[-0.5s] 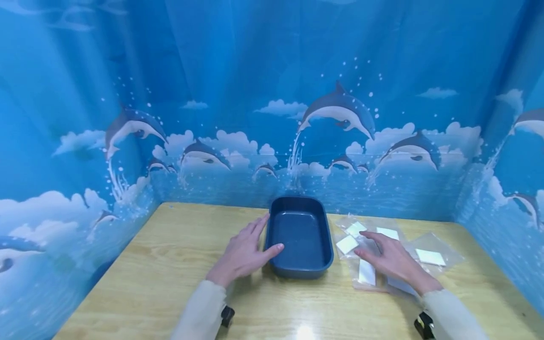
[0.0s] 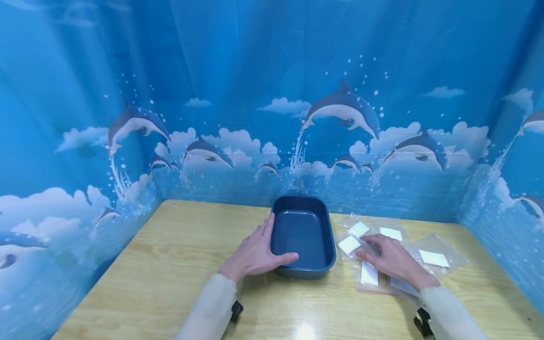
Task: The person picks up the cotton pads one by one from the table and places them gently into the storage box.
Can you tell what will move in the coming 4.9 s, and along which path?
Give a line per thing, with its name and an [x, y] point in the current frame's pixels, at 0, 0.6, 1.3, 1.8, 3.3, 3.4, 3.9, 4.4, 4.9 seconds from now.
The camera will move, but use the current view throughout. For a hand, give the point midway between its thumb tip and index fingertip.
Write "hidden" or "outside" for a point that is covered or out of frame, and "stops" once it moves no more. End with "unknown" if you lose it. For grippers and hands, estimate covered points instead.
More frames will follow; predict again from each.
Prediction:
cotton pad in clear bag: [348, 245] [349, 245] [358, 244] [357, 238] [307, 237] [303, 238] [295, 248] [295, 253] [295, 253]
right hand: [357, 245] [358, 249] [369, 244] [368, 238] [318, 234] [314, 235] [305, 234] [310, 229] [324, 222]

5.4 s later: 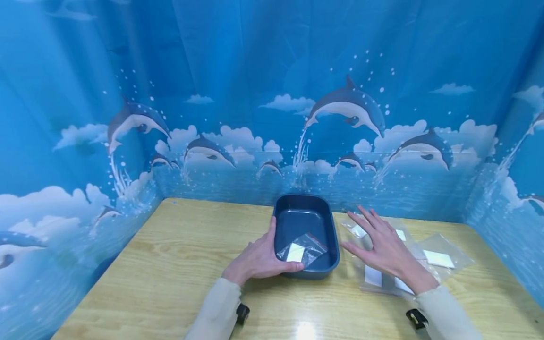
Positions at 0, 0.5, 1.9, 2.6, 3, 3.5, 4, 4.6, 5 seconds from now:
right hand: [345, 227] [359, 243] [368, 265] [369, 264] [368, 271] [363, 275] [367, 271] stops

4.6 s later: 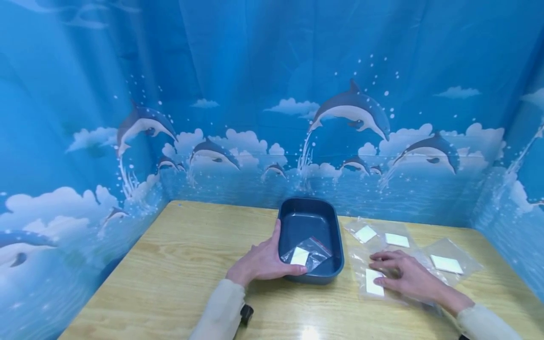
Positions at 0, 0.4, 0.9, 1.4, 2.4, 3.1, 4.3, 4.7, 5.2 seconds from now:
cotton pad in clear bag: [375, 281] [375, 280] [374, 268] [371, 257] [342, 235] [322, 231] [308, 249] stops
right hand: [370, 275] [372, 273] [373, 262] [374, 246] [346, 225] [323, 221] [314, 221] [331, 223] [372, 225]

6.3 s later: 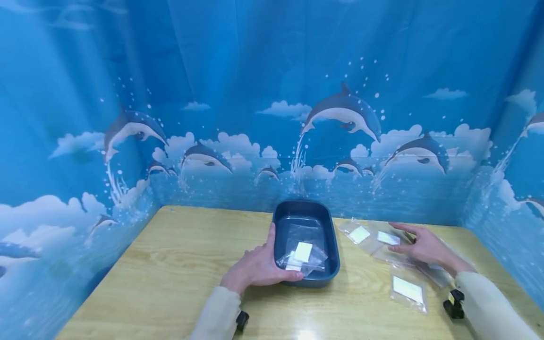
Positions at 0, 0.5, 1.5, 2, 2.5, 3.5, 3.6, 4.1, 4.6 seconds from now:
cotton pad in clear bag: [388, 239] [388, 241] [383, 240] [378, 235] [365, 231] [322, 229] [317, 229] [306, 230] [300, 239]
right hand: [388, 234] [385, 242] [385, 239] [383, 234] [370, 231] [325, 228] [321, 228] [310, 230] [303, 235]

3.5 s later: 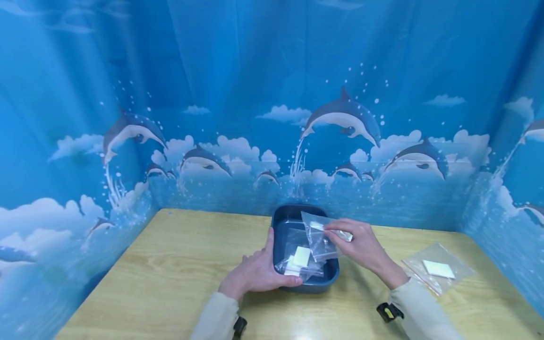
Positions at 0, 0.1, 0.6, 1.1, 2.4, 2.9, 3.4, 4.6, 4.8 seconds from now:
cotton pad in clear bag: [321, 233] [316, 233] [306, 234] [299, 243] stops
cotton pad in clear bag: [408, 296] [408, 296] [408, 296] [408, 296] [408, 296] [408, 296] [407, 294] [400, 280] [399, 279]
right hand: [325, 233] [320, 232] [309, 235] [302, 239] [378, 247] [400, 265] [404, 285] [397, 273] [398, 274]

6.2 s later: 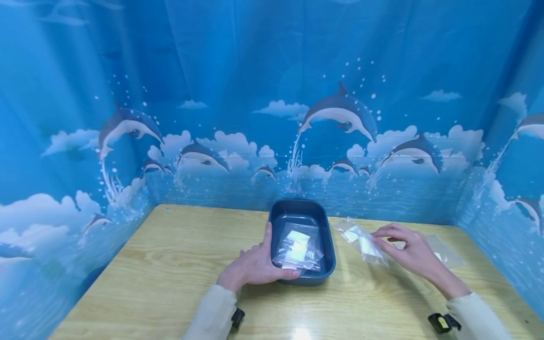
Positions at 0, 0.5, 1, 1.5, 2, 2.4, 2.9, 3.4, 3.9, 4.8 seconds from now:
cotton pad in clear bag: [371, 247] [352, 235] [328, 233] [309, 233] [303, 236] [302, 244] stops
right hand: [372, 241] [355, 229] [331, 227] [310, 227] [303, 228] [301, 230] [310, 223] [330, 227] [356, 229] [359, 229]

